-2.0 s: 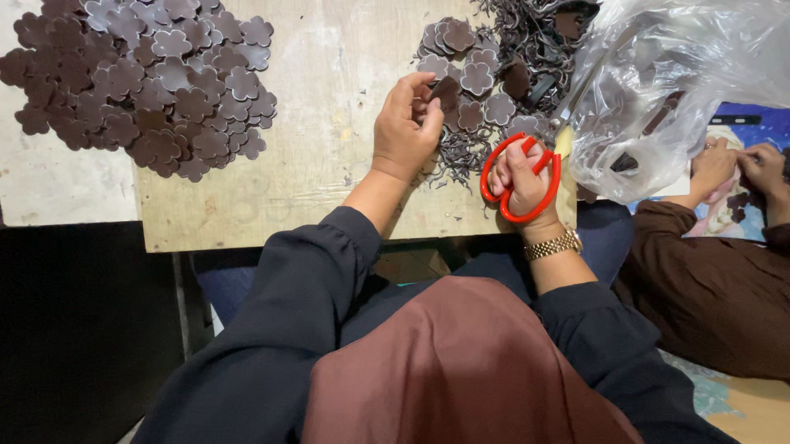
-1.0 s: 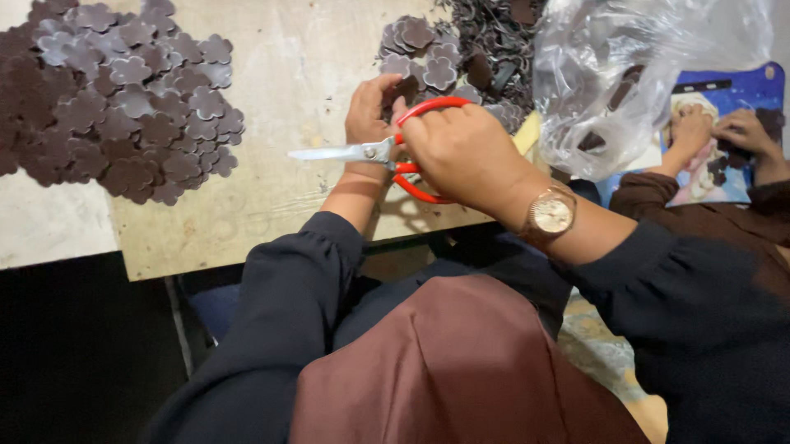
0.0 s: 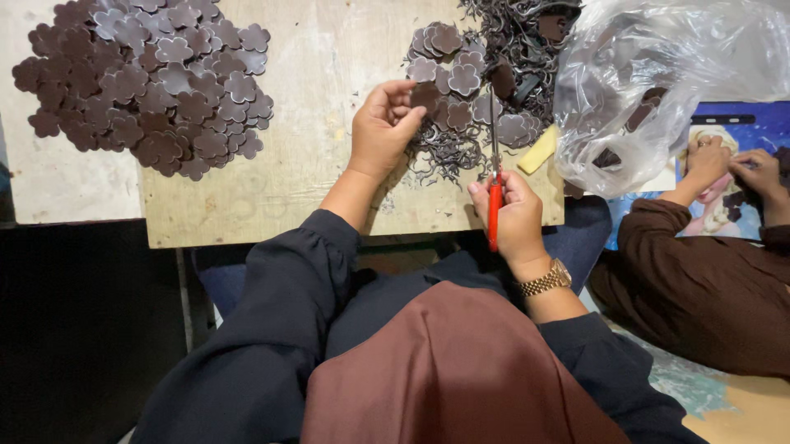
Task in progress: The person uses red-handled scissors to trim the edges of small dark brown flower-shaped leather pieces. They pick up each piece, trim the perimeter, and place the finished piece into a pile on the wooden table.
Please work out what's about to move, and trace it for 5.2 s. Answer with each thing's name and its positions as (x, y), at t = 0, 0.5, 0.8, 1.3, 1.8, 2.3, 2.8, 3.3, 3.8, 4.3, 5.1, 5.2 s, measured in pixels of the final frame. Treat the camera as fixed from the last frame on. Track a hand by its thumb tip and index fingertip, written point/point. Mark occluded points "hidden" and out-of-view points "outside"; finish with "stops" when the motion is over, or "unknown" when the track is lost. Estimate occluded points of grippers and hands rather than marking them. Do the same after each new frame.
red-handled scissors: (496, 166) (546, 149) (560, 143) (532, 195) (504, 211) (494, 209) (497, 209) (489, 212) (489, 212) (486, 214) stops
dark brown flower-shaped leather piece: (425, 97) (464, 164) (479, 167) (493, 152) (484, 151) (476, 152) (476, 151) (465, 150) (465, 149) (460, 149) (459, 156) (464, 157)
left hand: (426, 102)/(419, 81) (445, 175)/(446, 175) (448, 168)/(450, 139) (489, 166)/(482, 155) (486, 164)/(469, 161) (480, 163)/(461, 165) (480, 164)/(465, 161) (469, 162)/(455, 160) (467, 159)/(455, 157) (465, 160)/(454, 152) (465, 167)/(455, 158) (467, 170)/(459, 163)
right hand: (470, 185)/(482, 185) (496, 179)/(494, 189) (494, 184)/(514, 180) (494, 230)/(501, 206) (502, 238)/(472, 219) (495, 228)/(466, 228) (496, 223)/(476, 238) (491, 228)/(476, 245) (491, 232)/(479, 248) (486, 233)/(475, 249) (488, 235)/(473, 250) (492, 237)/(471, 249)

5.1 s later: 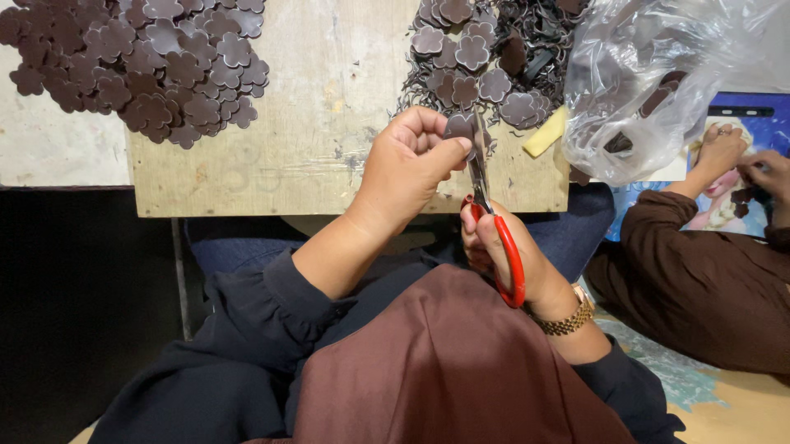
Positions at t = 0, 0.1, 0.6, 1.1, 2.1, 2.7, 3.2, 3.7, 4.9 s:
red-handled scissors: (481, 197) (482, 197) (485, 199) (481, 196) (480, 192) (479, 200) (482, 203) (476, 205) (468, 207)
dark brown flower-shaped leather piece: (460, 132) (465, 133) (468, 155) (469, 157) (446, 153) (449, 156) (455, 151) (443, 155) (444, 158)
left hand: (465, 144)/(455, 134) (467, 147)/(459, 139) (477, 164)/(471, 159) (467, 155)/(464, 151) (452, 151)/(453, 146) (466, 160)/(462, 159) (458, 153)/(458, 148) (451, 155)/(453, 144) (445, 163)/(429, 135)
right hand: (486, 219)/(469, 234) (490, 221)/(467, 233) (496, 226)/(460, 234) (490, 213)/(456, 230) (484, 211)/(458, 225) (486, 223)/(457, 229) (487, 222)/(461, 230) (483, 222)/(456, 234) (475, 231)/(457, 240)

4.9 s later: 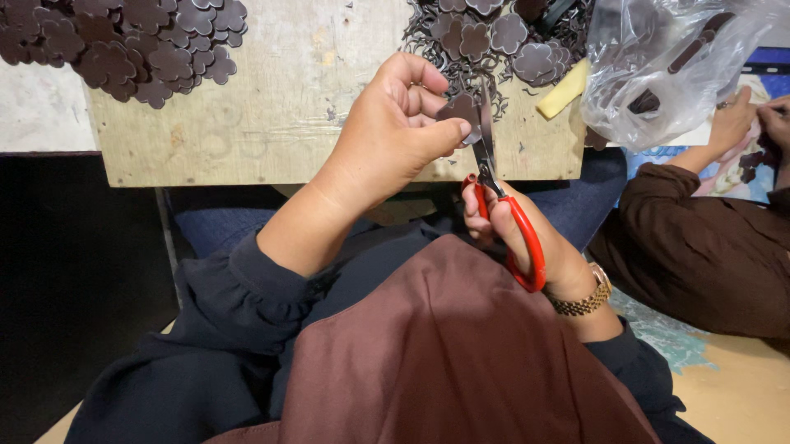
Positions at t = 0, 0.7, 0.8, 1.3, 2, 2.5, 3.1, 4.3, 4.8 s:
dark brown flower-shaped leather piece: (460, 118) (463, 117) (461, 117) (456, 117) (464, 123) (467, 132) (478, 134) (446, 115) (447, 125)
left hand: (461, 124)/(441, 88) (463, 121)/(443, 89) (463, 121)/(442, 89) (458, 118)/(437, 86) (467, 129)/(456, 106) (465, 134)/(456, 124) (471, 126)/(467, 126) (459, 120)/(460, 118) (457, 135)/(449, 139)
right hand: (498, 207)/(472, 216) (511, 213)/(472, 217) (509, 212)/(474, 218) (502, 204)/(481, 218) (498, 208)/(466, 212) (495, 200)/(456, 210) (499, 194)/(456, 208) (493, 196)/(456, 203) (492, 205)/(457, 213)

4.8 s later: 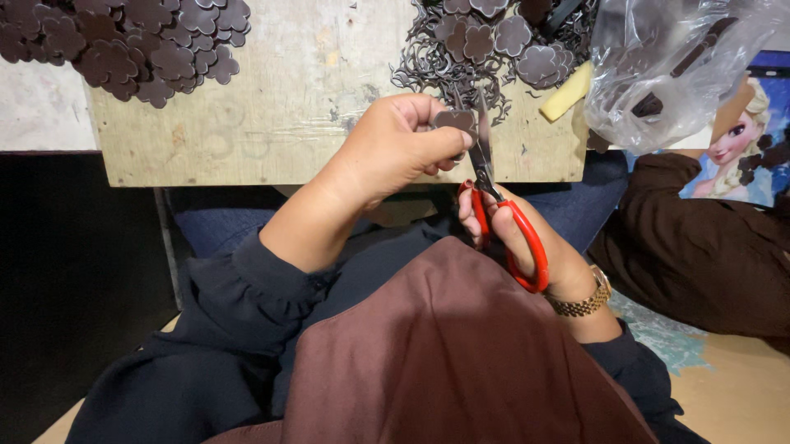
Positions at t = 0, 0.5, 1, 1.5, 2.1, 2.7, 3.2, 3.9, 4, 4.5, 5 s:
red-handled scissors: (484, 183) (483, 184) (485, 186) (484, 186) (472, 186) (473, 187) (468, 179) (463, 178) (463, 179) (467, 171) (470, 176)
left hand: (464, 138)/(456, 142) (461, 140)/(454, 143) (459, 140)/(454, 143) (454, 134)/(452, 139) (451, 133)/(438, 138) (449, 134)/(437, 139) (448, 139)/(440, 142) (443, 133)/(438, 135) (445, 135)/(440, 134) (446, 127)/(444, 118) (451, 136)/(448, 130)
right hand: (500, 209)/(463, 216) (499, 210)/(467, 222) (497, 210)/(479, 227) (494, 211)/(480, 225) (485, 216)/(467, 223) (481, 210)/(467, 223) (480, 208)/(456, 219) (471, 214)/(439, 216) (470, 213)/(439, 214) (476, 202)/(441, 205) (492, 211)/(433, 202)

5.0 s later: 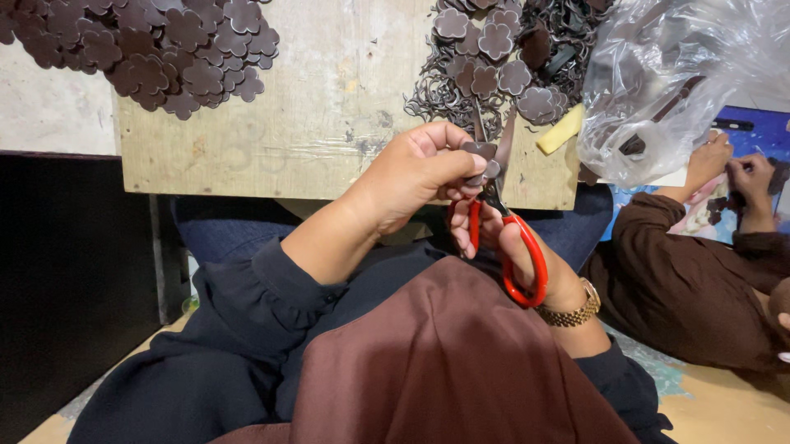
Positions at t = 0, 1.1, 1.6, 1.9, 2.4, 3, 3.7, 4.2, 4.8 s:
red-handled scissors: (491, 196) (488, 195) (489, 194) (489, 194) (486, 194) (487, 192) (477, 199) stops
dark brown flower-shaped leather piece: (480, 163) (482, 159) (474, 156) (472, 155) (459, 153) (452, 144) stops
left hand: (477, 161)/(473, 155) (476, 153)/(467, 151) (472, 145)/(468, 141) (471, 144)/(470, 141) (464, 140)/(461, 137) (454, 141)/(460, 131) (460, 157)/(449, 131) (462, 158)/(446, 133) (461, 158)/(443, 134)
right hand: (513, 227)/(453, 219) (494, 212)/(466, 222) (495, 212)/(474, 226) (495, 214)/(476, 230) (491, 216)/(476, 234) (494, 209)/(461, 224) (488, 223)/(455, 224) (489, 222)/(464, 235) (496, 231)/(459, 235)

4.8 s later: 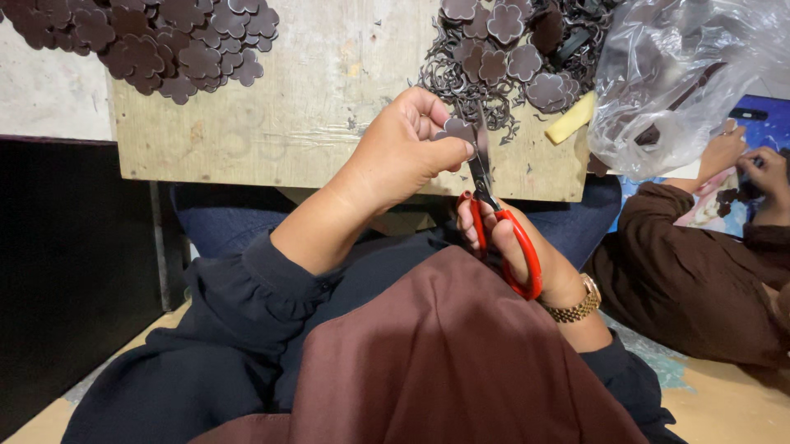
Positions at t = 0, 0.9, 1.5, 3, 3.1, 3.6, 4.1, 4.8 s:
dark brown flower-shaped leather piece: (454, 136) (451, 141) (452, 143) (459, 150) (463, 149) (469, 149) (467, 144) (441, 122)
left hand: (468, 147)/(449, 122) (459, 153)/(443, 123) (458, 148)/(441, 123) (461, 147)/(452, 142) (463, 149)/(455, 144) (465, 149)/(460, 146) (466, 143)/(457, 138) (446, 133)/(448, 132)
right hand: (504, 226)/(465, 229) (490, 220)/(478, 237) (489, 222)/(469, 231) (490, 226)/(439, 224) (498, 228)/(444, 227) (497, 218)/(451, 224) (484, 202)/(462, 217) (481, 212)/(450, 214)

